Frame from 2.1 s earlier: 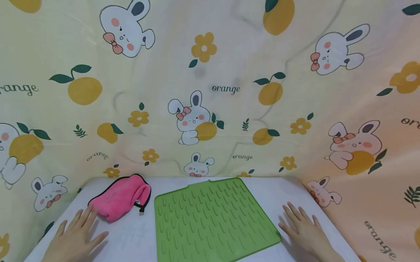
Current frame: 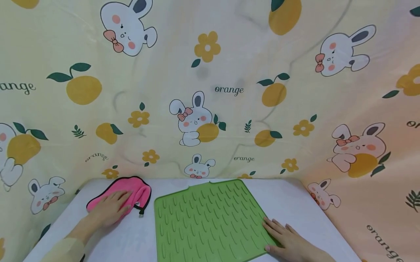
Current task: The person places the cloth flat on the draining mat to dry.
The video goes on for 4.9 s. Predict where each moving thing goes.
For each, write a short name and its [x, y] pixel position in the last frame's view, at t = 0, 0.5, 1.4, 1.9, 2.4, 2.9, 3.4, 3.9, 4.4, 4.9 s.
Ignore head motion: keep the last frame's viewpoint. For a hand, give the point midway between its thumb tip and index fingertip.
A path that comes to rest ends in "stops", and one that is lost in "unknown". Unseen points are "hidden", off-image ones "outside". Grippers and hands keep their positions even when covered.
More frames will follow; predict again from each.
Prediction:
pink cloth with black trim: [123, 195] [124, 196] [127, 199] [129, 191] [145, 179] [185, 183] [210, 198] [214, 212] [210, 218] [207, 219]
left hand: [136, 199] [137, 199] [131, 199] [127, 183] [141, 171] [180, 173] [208, 187] [211, 202] [214, 221] [199, 203]
right hand: [267, 234] [267, 234] [267, 234] [267, 234] [267, 234] [267, 235] [267, 234] [267, 233] [266, 234] [237, 201]

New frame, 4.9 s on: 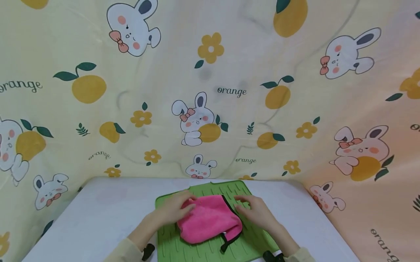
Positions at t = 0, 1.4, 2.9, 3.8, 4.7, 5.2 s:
left hand: [200, 203] [183, 208] [185, 205] [182, 212] [184, 192] [182, 201]
right hand: [238, 201] [219, 201] [232, 201] [217, 213] [225, 201] [226, 207]

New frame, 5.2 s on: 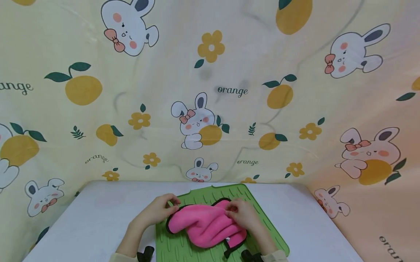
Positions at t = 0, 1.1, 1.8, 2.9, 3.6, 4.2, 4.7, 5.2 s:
pink cloth with black trim: [207, 224] [209, 225] [209, 217] [211, 212] stops
left hand: [183, 206] [176, 223] [178, 200] [178, 201] [181, 200] [178, 203] [178, 205] [184, 205]
right hand: [228, 211] [239, 206] [243, 197] [241, 198] [241, 203] [243, 200] [242, 200] [239, 203]

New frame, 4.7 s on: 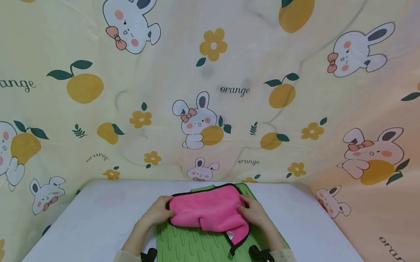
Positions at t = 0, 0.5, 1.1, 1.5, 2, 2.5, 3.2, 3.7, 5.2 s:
left hand: [178, 204] [185, 204] [195, 227] [192, 230] [189, 218] [190, 213] [195, 223] [188, 225] [184, 223]
right hand: [243, 200] [240, 202] [234, 232] [237, 233] [242, 220] [247, 216] [240, 222] [240, 229] [246, 223]

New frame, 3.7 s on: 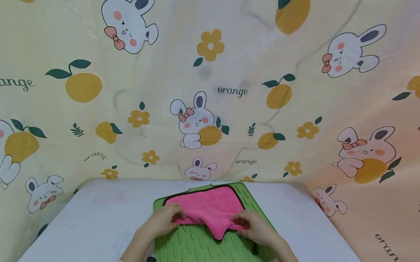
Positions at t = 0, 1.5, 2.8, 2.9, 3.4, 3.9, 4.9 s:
left hand: [186, 223] [182, 221] [193, 227] [192, 224] [190, 224] [192, 229] [192, 242]
right hand: [237, 227] [243, 221] [229, 235] [230, 231] [229, 225] [228, 230] [216, 242]

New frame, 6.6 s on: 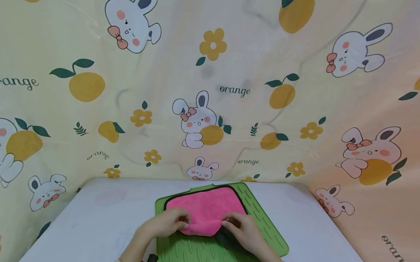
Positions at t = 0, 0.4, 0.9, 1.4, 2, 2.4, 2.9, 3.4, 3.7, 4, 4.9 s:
pink cloth with black trim: [207, 213] [207, 217] [208, 222] [210, 227] stops
left hand: [193, 227] [191, 227] [188, 244] [192, 256] outside outside outside outside outside outside outside
right hand: [225, 221] [222, 232] [223, 246] [259, 245] [263, 258] [265, 253] [266, 257] stops

